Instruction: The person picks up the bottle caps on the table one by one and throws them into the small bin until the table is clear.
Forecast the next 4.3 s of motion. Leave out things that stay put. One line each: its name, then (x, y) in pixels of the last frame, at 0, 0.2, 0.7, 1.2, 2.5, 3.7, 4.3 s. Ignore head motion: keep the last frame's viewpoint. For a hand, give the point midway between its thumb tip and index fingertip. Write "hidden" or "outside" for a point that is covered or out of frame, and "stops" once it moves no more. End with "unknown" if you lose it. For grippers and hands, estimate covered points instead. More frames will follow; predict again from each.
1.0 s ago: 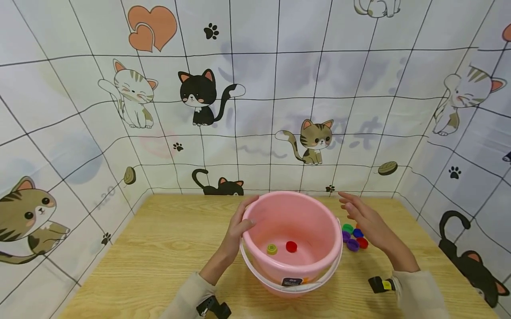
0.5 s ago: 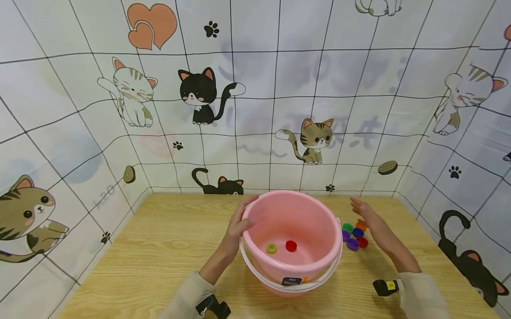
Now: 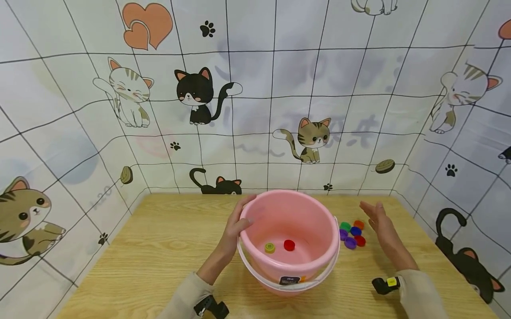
orange bottle cap: (359, 224) (359, 224) (359, 223) (365, 230) (368, 237) (370, 231) (365, 222)
right hand: (372, 203) (370, 207) (362, 222) (371, 229) (372, 239) (374, 233) (367, 223)

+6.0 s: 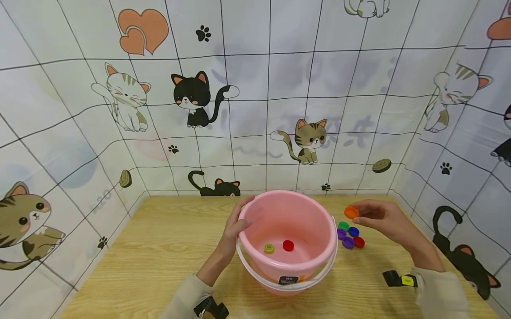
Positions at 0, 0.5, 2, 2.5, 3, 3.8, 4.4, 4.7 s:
orange bottle cap: (351, 212) (347, 212) (328, 200) (319, 194) (311, 187) (297, 180) (291, 180) (289, 180)
right hand: (355, 213) (351, 214) (332, 202) (322, 197) (314, 190) (301, 184) (295, 183) (294, 183)

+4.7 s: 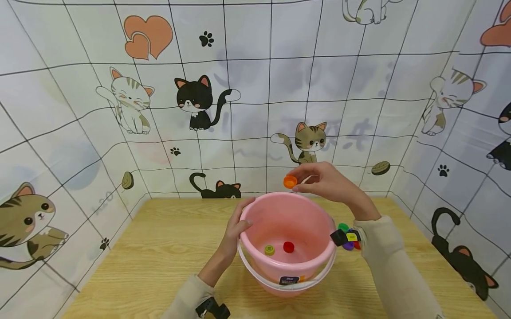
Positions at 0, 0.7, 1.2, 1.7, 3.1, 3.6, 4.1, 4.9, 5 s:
orange bottle cap: (290, 182) (277, 245) stops
right hand: (294, 184) (298, 183) (315, 187) (330, 199) (353, 227) (357, 233) (359, 235) (360, 239) (361, 239)

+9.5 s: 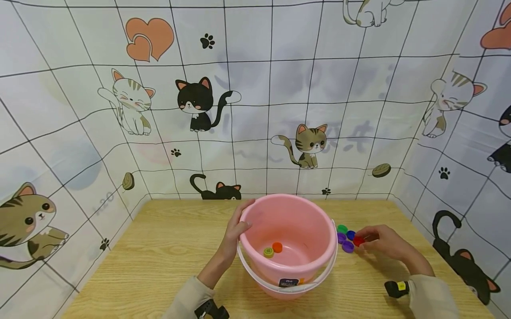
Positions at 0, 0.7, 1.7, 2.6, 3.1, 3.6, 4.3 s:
red bottle cap: (359, 240) (357, 235) (356, 231) (353, 229) (353, 228) stops
right hand: (362, 243) (359, 237) (357, 232) (354, 231) (354, 229) stops

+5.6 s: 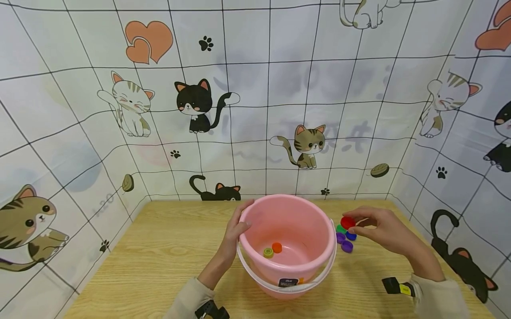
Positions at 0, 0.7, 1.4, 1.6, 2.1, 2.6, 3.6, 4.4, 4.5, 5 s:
red bottle cap: (347, 222) (346, 221) (339, 217) (338, 214) (331, 209) (318, 204) (301, 191) (290, 187) stops
right hand: (350, 224) (348, 223) (340, 219) (339, 216) (332, 211) (318, 206) (303, 194) (292, 189) stops

